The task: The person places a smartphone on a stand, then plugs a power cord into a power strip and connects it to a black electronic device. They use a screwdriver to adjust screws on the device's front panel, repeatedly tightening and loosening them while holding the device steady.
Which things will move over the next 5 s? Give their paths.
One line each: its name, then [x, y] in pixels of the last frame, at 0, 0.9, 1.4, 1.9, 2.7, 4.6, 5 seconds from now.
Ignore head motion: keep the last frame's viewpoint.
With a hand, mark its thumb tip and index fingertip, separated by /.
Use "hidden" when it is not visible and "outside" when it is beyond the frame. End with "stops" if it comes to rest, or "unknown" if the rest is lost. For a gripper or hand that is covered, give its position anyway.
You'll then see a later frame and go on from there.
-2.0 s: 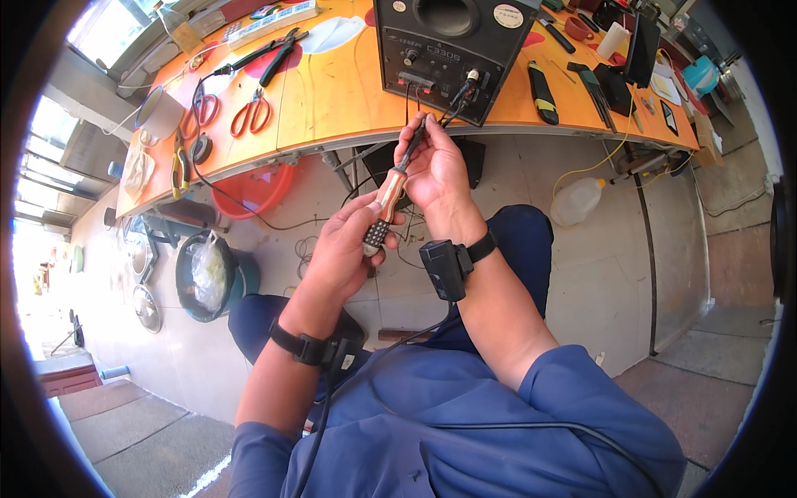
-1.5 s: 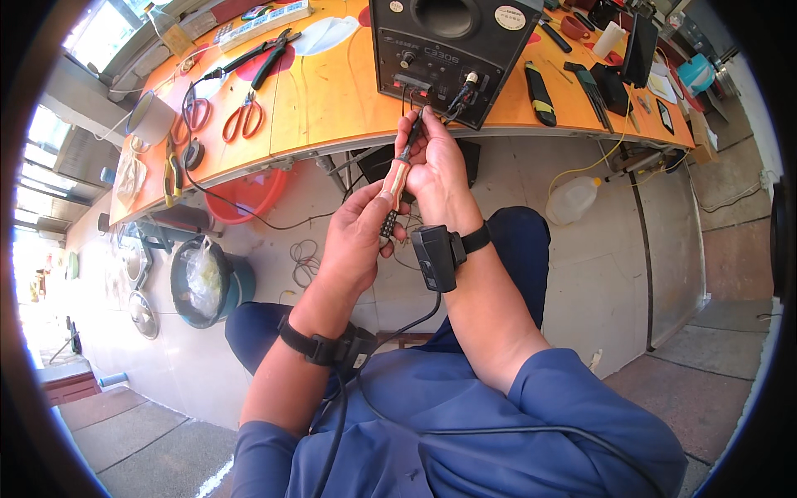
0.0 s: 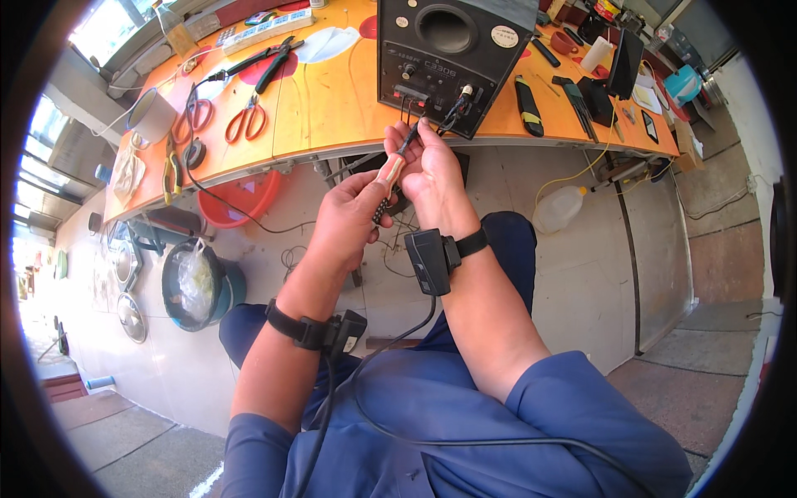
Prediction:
left hand: [385, 179]/[393, 176] [386, 195]/[386, 197] [401, 205]/[389, 199] [392, 202]/[390, 202] [388, 203]/[392, 205] [385, 212]/[375, 208] [379, 209]/[373, 204]
right hand: [425, 120]/[412, 127] [421, 134]/[403, 134] [417, 130]/[398, 136] [419, 133]/[400, 135] [422, 130]/[398, 136] [419, 135]/[393, 139] [416, 132]/[392, 138]

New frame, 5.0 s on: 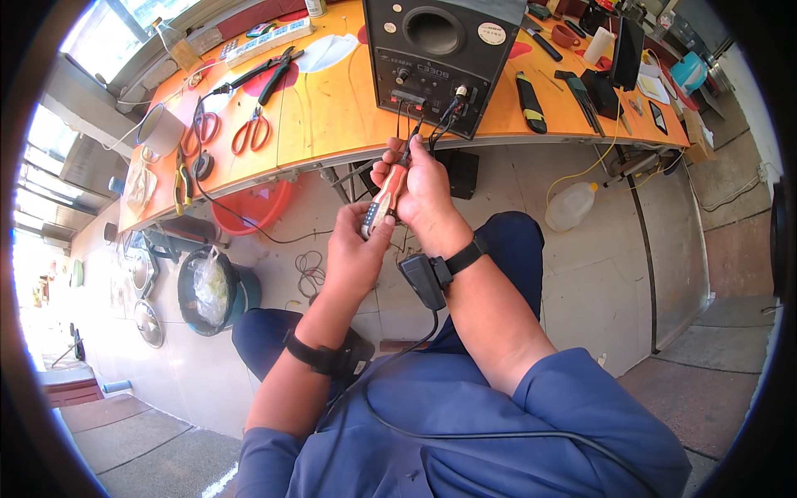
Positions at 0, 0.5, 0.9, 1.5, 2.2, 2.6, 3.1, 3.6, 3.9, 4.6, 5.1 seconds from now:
screwdriver with stars-and-stripes handle: [392, 187] [393, 186] [395, 186] [407, 185] [405, 185] [404, 185] [413, 181] [418, 172] stops
left hand: [382, 214]/[377, 209] [385, 221]/[381, 217] [382, 218]/[389, 219] [391, 216]/[398, 219] [397, 219]/[398, 217] [394, 214]/[392, 216] [410, 216]/[397, 208] [411, 207]/[401, 203] [406, 207]/[400, 200] [410, 208]/[402, 205] [402, 200]/[393, 197]
right hand: [418, 136]/[394, 143] [419, 134]/[395, 142] [423, 133]/[396, 141] [428, 134]/[407, 142] [430, 134]/[406, 142] [429, 134]/[406, 142] [433, 125]/[415, 134] [435, 124]/[415, 129] stops

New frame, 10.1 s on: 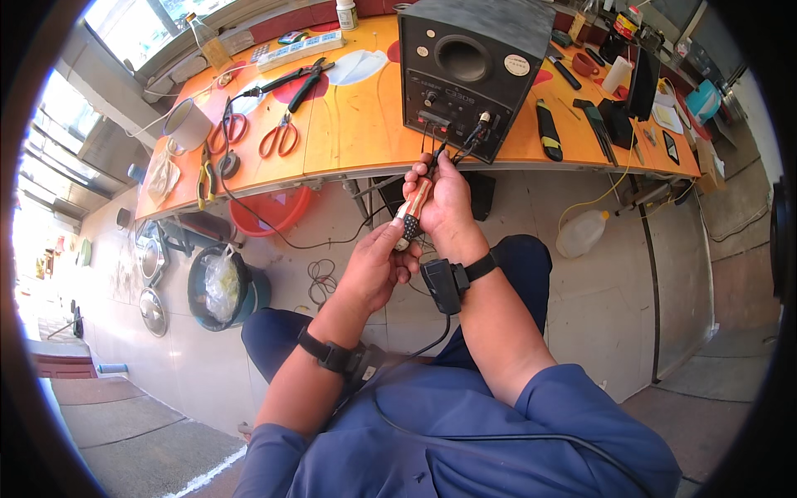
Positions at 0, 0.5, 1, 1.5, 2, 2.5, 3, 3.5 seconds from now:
screwdriver with stars-and-stripes handle: [418, 199] [413, 197] [414, 199] [419, 198] [419, 199] [421, 198] [320, 263] [249, 305]
left hand: [402, 224]/[410, 225] [412, 226]/[398, 214] [415, 225]/[402, 211] [393, 211]/[413, 225] [392, 215]/[423, 220] [394, 213]/[417, 227] [330, 292]/[322, 276] [267, 327]/[252, 318]
right hand: [444, 153]/[424, 157] [446, 154]/[422, 157] [443, 152]/[424, 158] [447, 149]/[428, 158] [447, 147]/[427, 158] [449, 150]/[425, 159] [334, 204]/[319, 225] [277, 111]/[287, 107]

